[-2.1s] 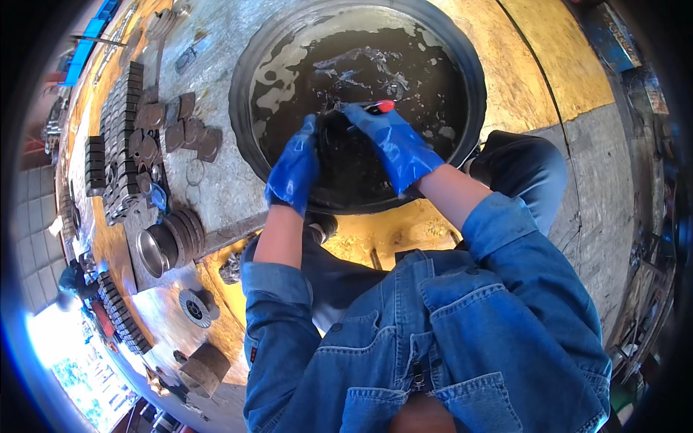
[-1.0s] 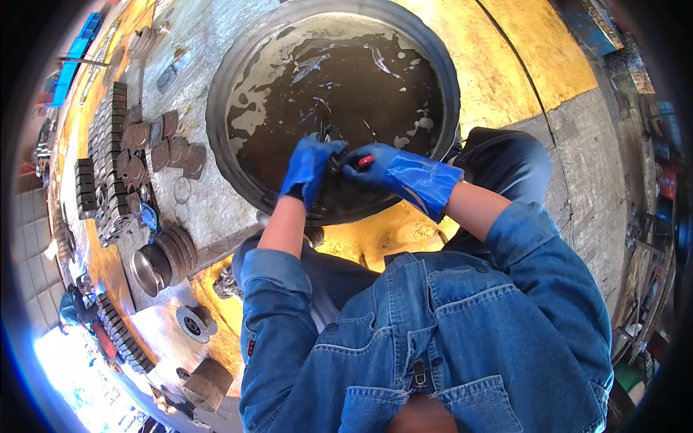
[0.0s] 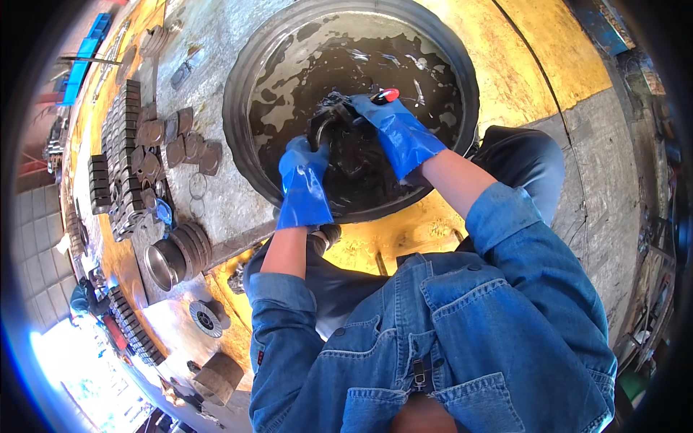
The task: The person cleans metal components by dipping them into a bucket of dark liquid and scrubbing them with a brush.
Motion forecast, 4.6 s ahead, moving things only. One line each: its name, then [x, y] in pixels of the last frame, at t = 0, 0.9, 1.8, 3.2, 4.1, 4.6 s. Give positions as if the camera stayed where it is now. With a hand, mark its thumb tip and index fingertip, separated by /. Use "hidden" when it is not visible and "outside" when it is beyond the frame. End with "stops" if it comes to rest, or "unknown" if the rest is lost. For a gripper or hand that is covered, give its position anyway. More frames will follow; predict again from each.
round metal cover with dark flange: [325, 130] [340, 129] [319, 145] [313, 159] [311, 158] [329, 145]
brush with red-tipped black handle: [363, 105] [376, 111] [376, 112] [347, 127] [338, 130] [373, 126]
left hand: [326, 142]/[308, 146] [334, 148]/[329, 139] [315, 142]/[308, 137] [301, 131]/[321, 140] [291, 125]/[313, 134] [322, 123]/[314, 141]
right hand: [353, 98]/[346, 103] [363, 106]/[352, 115] [369, 104]/[363, 117] [341, 121]/[330, 132] [323, 140]/[327, 141] [369, 128]/[358, 132]

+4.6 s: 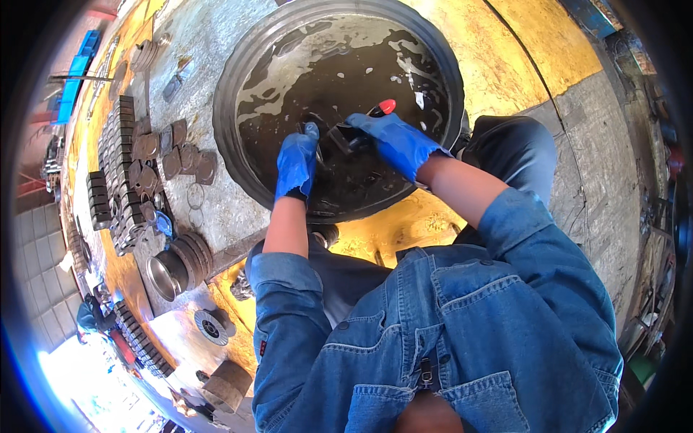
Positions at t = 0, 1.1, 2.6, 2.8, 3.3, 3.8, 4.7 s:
round metal cover with dark flange: [321, 146] [300, 152] [302, 148] [300, 153] [306, 152] [300, 144] [298, 152]
brush with red-tipped black handle: [361, 124] [337, 127] [320, 138] [327, 128] [335, 118] [332, 133] [343, 119]
left hand: [312, 125]/[305, 143] [269, 134]/[274, 149] [275, 131]/[285, 141] [275, 133]/[279, 145] [271, 132]/[284, 141] [268, 133]/[281, 132] [271, 130]/[275, 138]
right hand: [356, 126]/[346, 131] [319, 140]/[324, 140] [313, 140]/[304, 125] [322, 143]/[331, 140] [326, 111]/[318, 118] [323, 134]/[315, 136] [329, 126]/[325, 131]

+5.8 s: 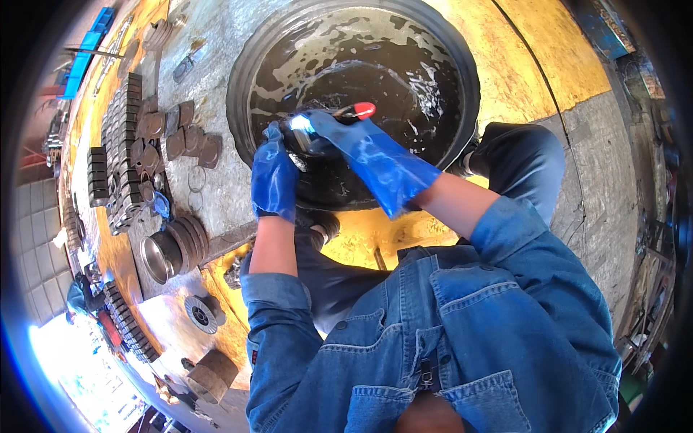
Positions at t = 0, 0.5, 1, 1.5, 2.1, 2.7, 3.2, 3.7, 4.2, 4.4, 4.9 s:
round metal cover with dark flange: [306, 146] [304, 142] [313, 129] [309, 137] [312, 134] [315, 135] [319, 131] [314, 132] [316, 136] [316, 145] [315, 130]
brush with red-tipped black handle: [334, 117] [327, 114] [332, 95] [350, 115] [373, 117] [356, 113] [354, 81] [354, 82] [328, 89] [328, 114] [377, 98]
left hand: [271, 122]/[295, 124] [276, 122]/[293, 133] [289, 107]/[295, 122] [285, 113]/[289, 123] [292, 109]/[289, 120] [294, 112]/[293, 124] [287, 112]/[289, 123] [285, 109]/[288, 123] [287, 112]/[291, 127] [283, 111]/[291, 128] [281, 110]/[293, 127]
right hand: [317, 111]/[310, 121] [315, 103]/[309, 109] [318, 90]/[317, 95] [338, 122]/[334, 115] [360, 127]/[364, 128] [344, 123]/[343, 118] [339, 93]/[337, 100] [339, 83]/[340, 92] [314, 91]/[315, 98] [309, 127]/[304, 123] [354, 109]/[349, 107]

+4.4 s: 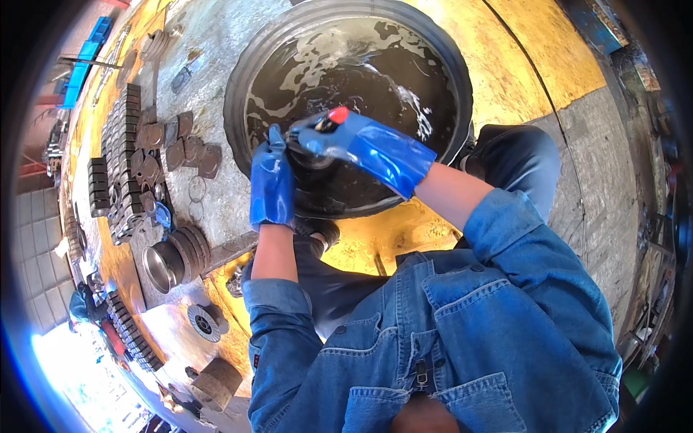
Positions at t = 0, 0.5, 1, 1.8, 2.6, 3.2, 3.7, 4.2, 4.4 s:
round metal cover with dark flange: [311, 156] [310, 141] [310, 142] [336, 132] [312, 143] [314, 136] [308, 138] [304, 145] [309, 155]
brush with red-tipped black handle: [321, 126] [369, 107] [365, 137] [361, 140] [335, 156] [344, 104] [336, 110] [328, 109] [338, 137]
left hand: [276, 124]/[286, 140] [275, 123]/[287, 139] [284, 119]/[298, 132] [337, 138]/[325, 116] [318, 145]/[311, 135] [318, 152]/[312, 133] [318, 148]/[311, 145] [298, 145]/[295, 132] [293, 140]/[300, 138]
right hand: [303, 139]/[298, 135] [346, 119]/[341, 117] [357, 134]/[354, 145] [365, 145]/[365, 141] [340, 158]/[340, 154] [327, 111]/[325, 108] [327, 109]/[327, 113] [325, 118]/[317, 114] [325, 142]/[325, 151]

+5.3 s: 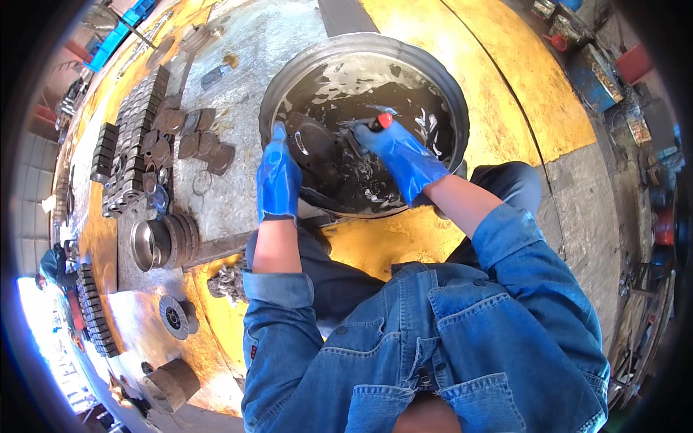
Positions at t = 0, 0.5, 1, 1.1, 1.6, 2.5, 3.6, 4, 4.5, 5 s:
round metal cover with dark flange: [312, 149] [309, 161] [353, 168] [351, 168] [351, 169] [344, 172] stops
brush with red-tipped black handle: [369, 128] [393, 152] [422, 160] [421, 159] [430, 163] [416, 170] [424, 168] stops
left hand: [289, 147]/[282, 124] [296, 127]/[314, 136] [329, 138]/[345, 152] [327, 137]/[343, 150] [327, 139]/[347, 153] [322, 142]/[332, 156] [326, 139]/[339, 157] stops
right hand: [354, 128]/[353, 133] [390, 154]/[391, 155] [411, 162]/[410, 158] [411, 161]/[411, 156] [418, 165]/[415, 161] [410, 174]/[409, 164] [413, 171]/[412, 165] stops

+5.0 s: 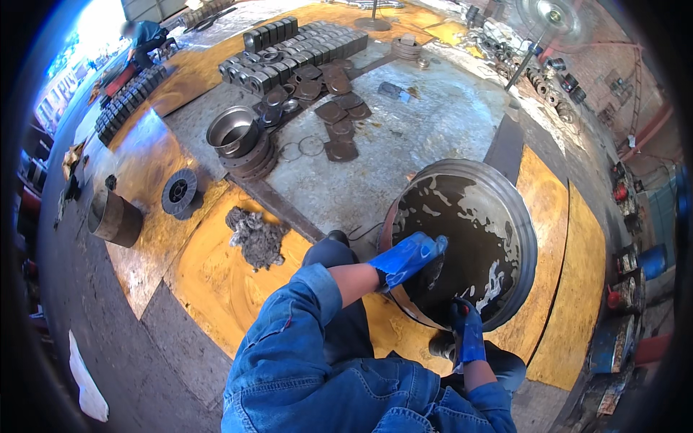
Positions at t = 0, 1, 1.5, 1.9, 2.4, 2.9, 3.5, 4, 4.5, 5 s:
round metal cover with dark flange: [430, 271] [428, 271] [427, 269] [426, 270] [428, 269] [429, 270] [427, 268] [425, 267] [419, 265] [415, 262]
left hand: [444, 242]/[435, 255] [441, 241]/[434, 258] [437, 247]/[438, 249] [431, 248]/[437, 242] [435, 248]/[437, 245] [434, 248]/[438, 244] [429, 249]/[437, 240] [437, 244]/[433, 251] [433, 236]/[419, 242] [426, 228]/[416, 239]

